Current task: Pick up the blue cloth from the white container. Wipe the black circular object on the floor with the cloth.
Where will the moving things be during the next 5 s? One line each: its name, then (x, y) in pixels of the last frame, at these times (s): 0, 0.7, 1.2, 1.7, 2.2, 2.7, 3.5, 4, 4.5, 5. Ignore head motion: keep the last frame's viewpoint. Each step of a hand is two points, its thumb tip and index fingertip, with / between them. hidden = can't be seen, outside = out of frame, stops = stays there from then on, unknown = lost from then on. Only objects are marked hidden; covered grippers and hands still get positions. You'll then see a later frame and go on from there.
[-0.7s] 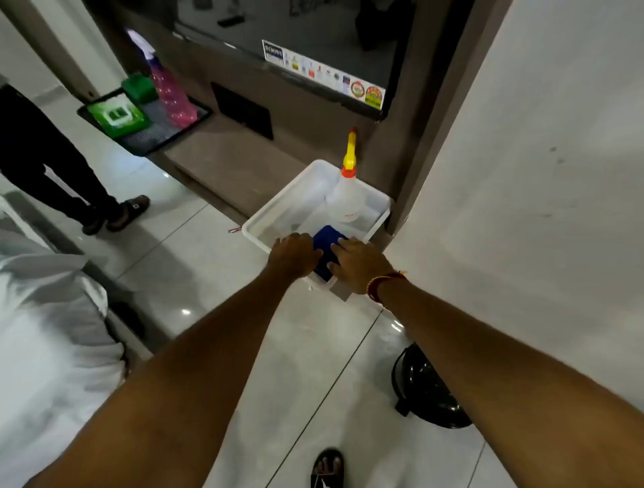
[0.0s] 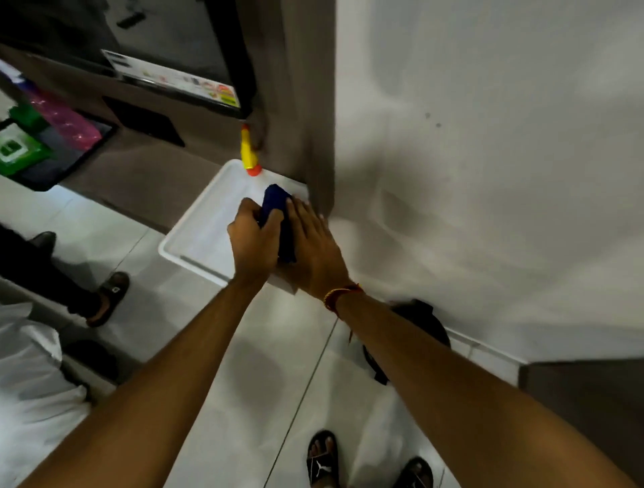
blue cloth: (278, 219) (446, 343) (433, 335) (446, 342) (414, 370) (430, 377) (395, 331) (435, 382) (446, 380) (420, 391)
left hand: (273, 208)/(267, 211) (398, 363)/(382, 337) (407, 370)/(379, 336) (410, 370)/(381, 337) (396, 372)/(378, 341) stops
right hand: (271, 252)/(289, 204) (451, 356)/(454, 335) (425, 346)/(429, 325) (439, 352)/(445, 334) (404, 386)/(407, 361) (435, 396)/(423, 370) (392, 343)/(383, 326) (447, 398)/(423, 379) (439, 398)/(444, 375) (409, 404)/(417, 387)

